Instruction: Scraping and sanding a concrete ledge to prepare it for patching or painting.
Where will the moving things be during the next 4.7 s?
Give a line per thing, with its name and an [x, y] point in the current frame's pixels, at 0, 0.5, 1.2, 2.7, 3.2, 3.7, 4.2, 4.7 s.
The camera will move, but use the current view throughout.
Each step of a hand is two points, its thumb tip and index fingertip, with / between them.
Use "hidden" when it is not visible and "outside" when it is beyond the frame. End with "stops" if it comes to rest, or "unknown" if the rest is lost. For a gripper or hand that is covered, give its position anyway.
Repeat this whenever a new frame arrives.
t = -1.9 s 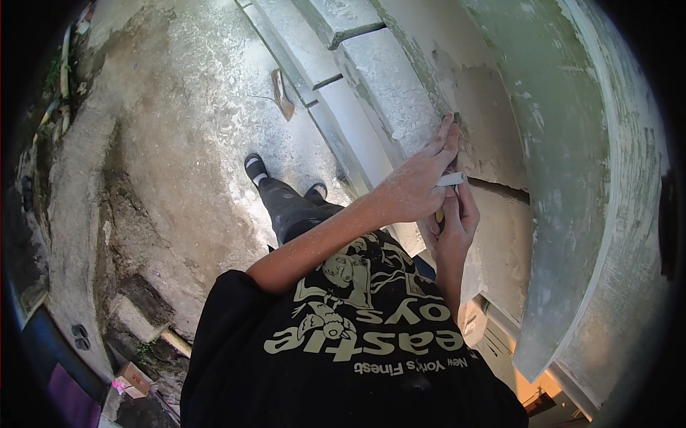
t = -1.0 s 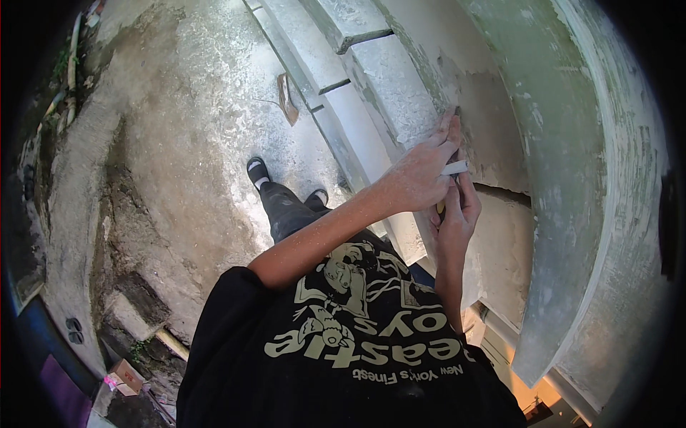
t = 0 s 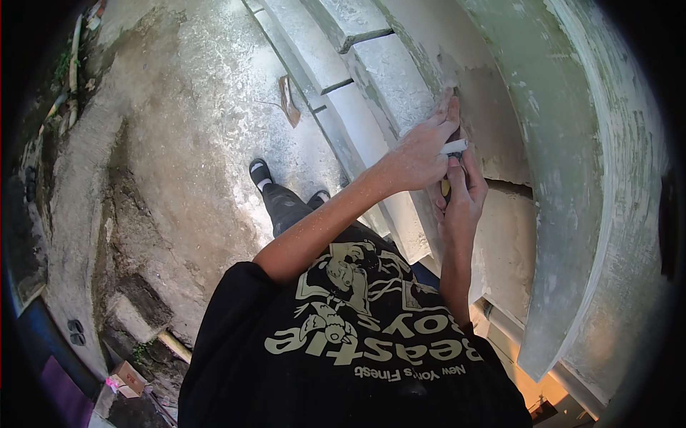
metal scraper with black and yellow handle: [453, 154] [454, 161] [455, 171] [454, 167] [452, 157] [453, 156] [451, 146] [448, 174]
folded white sandpaper: [453, 148] [454, 154] [455, 164] [455, 160] [454, 152] [454, 149] [451, 137] [418, 142]
left hand: [443, 160]/[454, 101] [439, 160]/[453, 107] [444, 168]/[448, 111] [440, 163]/[451, 111] [445, 157]/[448, 101] [439, 158]/[450, 100] [436, 149]/[446, 102] [410, 157]/[436, 115]
right hand: [447, 165]/[452, 140] [451, 168]/[450, 151] [452, 175]/[453, 155] [451, 172]/[451, 152] [451, 165]/[450, 144] [449, 164]/[449, 148] [448, 159]/[446, 141] [442, 192]/[453, 164]

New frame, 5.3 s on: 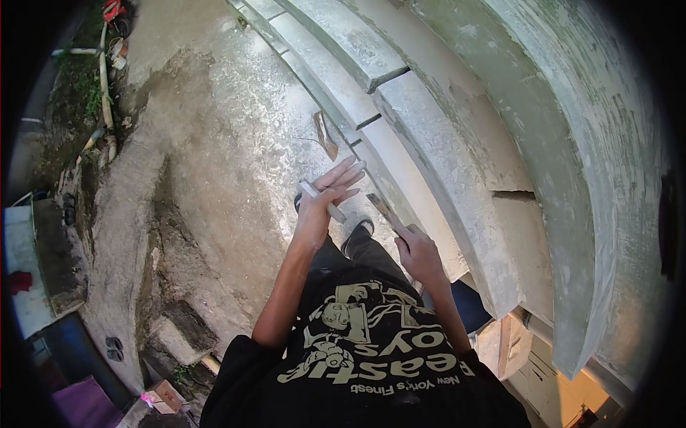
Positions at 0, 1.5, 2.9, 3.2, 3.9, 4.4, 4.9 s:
metal scraper with black and yellow handle: [397, 225] [358, 240] [465, 164] [466, 164] [467, 152] [462, 141] [460, 138]
folded white sandpaper: [318, 198] [263, 185] [454, 158] [455, 159] [460, 146] [457, 134] [457, 132]
left hand: [339, 193]/[348, 161] [264, 185]/[258, 188] [450, 162]/[466, 121] [448, 162]/[463, 116] [452, 159]/[461, 106] [452, 149]/[459, 95] [450, 150]/[454, 98]
right hand: [399, 241]/[392, 216] [353, 241]/[359, 237] [458, 180]/[479, 155] [463, 179]/[478, 153] [461, 171]/[475, 144] [459, 159]/[471, 134] [457, 157]/[471, 129]

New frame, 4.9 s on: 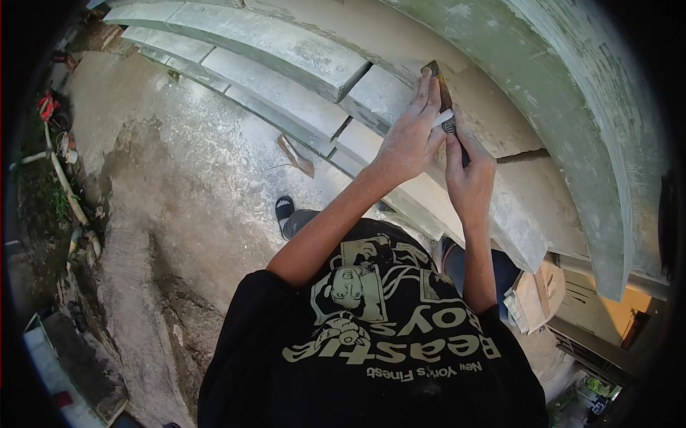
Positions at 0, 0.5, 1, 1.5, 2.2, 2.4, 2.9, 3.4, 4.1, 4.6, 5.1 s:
metal scraper with black and yellow handle: [448, 123] [473, 147] [471, 137] [483, 132] [500, 151] [495, 138] [493, 137] [489, 140] [490, 136] [496, 146] [491, 129]
folded white sandpaper: [443, 118] [464, 143] [464, 132] [476, 124] [492, 145] [487, 131] [483, 130] [482, 135] [481, 131] [489, 141] [483, 123]
left hand: [440, 138]/[428, 84] [457, 156]/[455, 100] [458, 147]/[454, 92] [470, 141]/[463, 86] [488, 157]/[482, 101] [479, 145]/[475, 87] [475, 146]/[472, 88] [476, 148]/[471, 92] [479, 147]/[471, 86] [480, 154]/[482, 97] [480, 139]/[472, 80]
right hand: [453, 144]/[457, 111] [472, 164]/[476, 138] [472, 156]/[477, 128] [480, 155]/[486, 128] [496, 163]/[502, 135] [493, 155]/[500, 129] [492, 157]/[497, 128] [487, 155]/[492, 126] [489, 151]/[493, 124] [490, 152]/[495, 126] [490, 143]/[497, 118]

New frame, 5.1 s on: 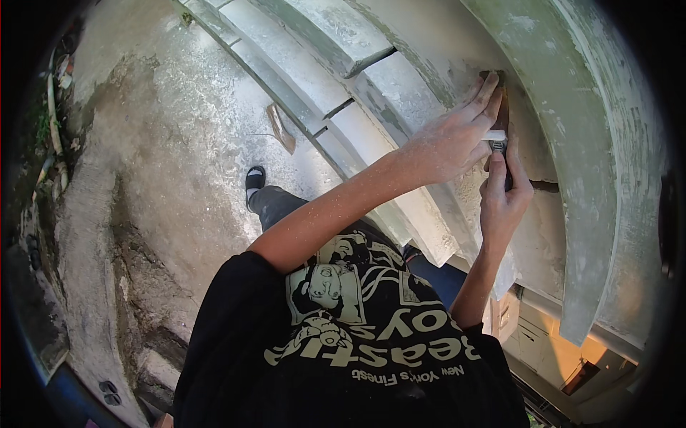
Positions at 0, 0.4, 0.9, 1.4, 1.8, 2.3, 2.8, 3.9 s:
metal scraper with black and yellow handle: [498, 143] [482, 142] [458, 158] [450, 145] [451, 142] [446, 132] [440, 120] [444, 129]
folded white sandpaper: [493, 135] [474, 132] [449, 138] [446, 134] [448, 132] [445, 125] [439, 113] [437, 119]
left hand: [485, 149]/[495, 91] [461, 145]/[477, 90] [438, 149]/[446, 102] [439, 145]/[436, 101] [441, 142]/[443, 92] [437, 140]/[439, 87] [434, 127]/[434, 78] [431, 131]/[434, 93]
right hand: [494, 157]/[506, 135] [476, 160]/[488, 135] [451, 182]/[461, 149] [446, 165]/[451, 139] [447, 161]/[453, 137] [441, 154]/[449, 130] [437, 144]/[446, 118] [439, 155]/[449, 125]

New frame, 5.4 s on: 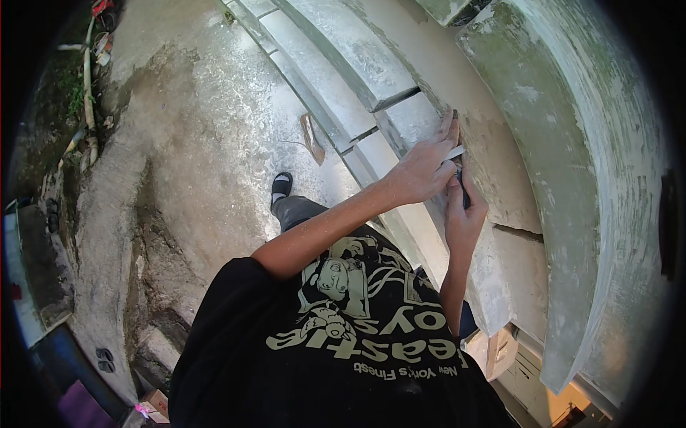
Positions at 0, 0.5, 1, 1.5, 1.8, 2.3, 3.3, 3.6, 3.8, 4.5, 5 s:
metal scraper with black and yellow handle: [458, 165] [458, 154] [457, 158] [455, 162] [453, 152] [451, 150] [448, 136] [448, 137] [444, 135] [450, 136] [439, 131]
folded white sandpaper: [454, 153] [455, 142] [454, 144] [452, 152] [451, 142] [449, 138] [442, 123] [441, 125] [440, 119] [446, 123] [435, 113]
left hand: [448, 161]/[449, 114] [448, 154]/[449, 114] [447, 153]/[448, 115] [443, 162]/[446, 120] [442, 155]/[443, 111] [442, 139]/[443, 115] [437, 131]/[435, 106] [438, 136]/[437, 100] [436, 135]/[434, 101] [442, 130]/[438, 122] [428, 128]/[429, 98]
right hand: [453, 183]/[461, 160] [452, 175]/[458, 151] [451, 181]/[458, 157] [449, 178]/[458, 152] [449, 171]/[458, 143] [442, 168]/[450, 142] [441, 159]/[446, 134] [445, 158]/[451, 134] [441, 155]/[445, 130] [443, 155]/[448, 131] [437, 151]/[443, 126]

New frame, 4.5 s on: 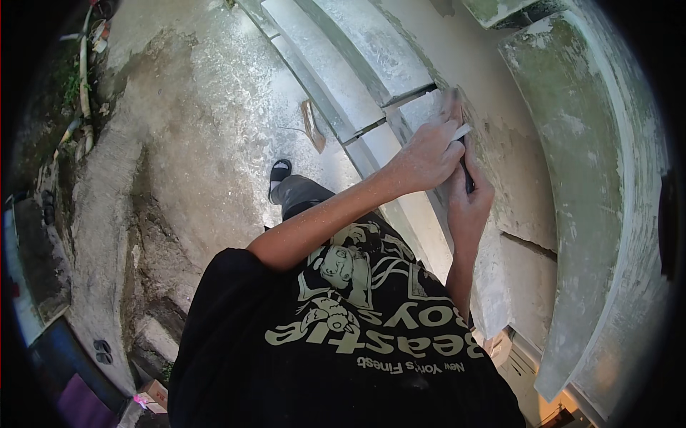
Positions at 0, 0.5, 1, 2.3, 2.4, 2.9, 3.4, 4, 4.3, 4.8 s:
metal scraper with black and yellow handle: [463, 147] [453, 141] [412, 182] [365, 55] [364, 52] [364, 37] [378, 26] [400, 28] [389, 24] [386, 18]
folded white sandpaper: [461, 133] [450, 121] [351, 144] [334, 27] [335, 25] [343, 10] outside outside outside outside
left hand: [457, 141]/[453, 131] [442, 138]/[445, 104] [356, 152]/[366, 157] [342, 39]/[334, 53] [342, 35]/[330, 49] [351, 23]/[335, 33] [351, 9]/[353, 25] [369, 3]/[378, 21] outside/[362, 19] outside/[362, 16]
right hand: [454, 166]/[461, 141] [448, 161]/[456, 135] [397, 194]/[421, 180] [365, 46]/[397, 74] [366, 41]/[397, 70] [378, 35]/[401, 60] [380, 17]/[411, 47] [396, 16]/[430, 40] [388, 14]/[422, 38] [391, 9]/[426, 32]

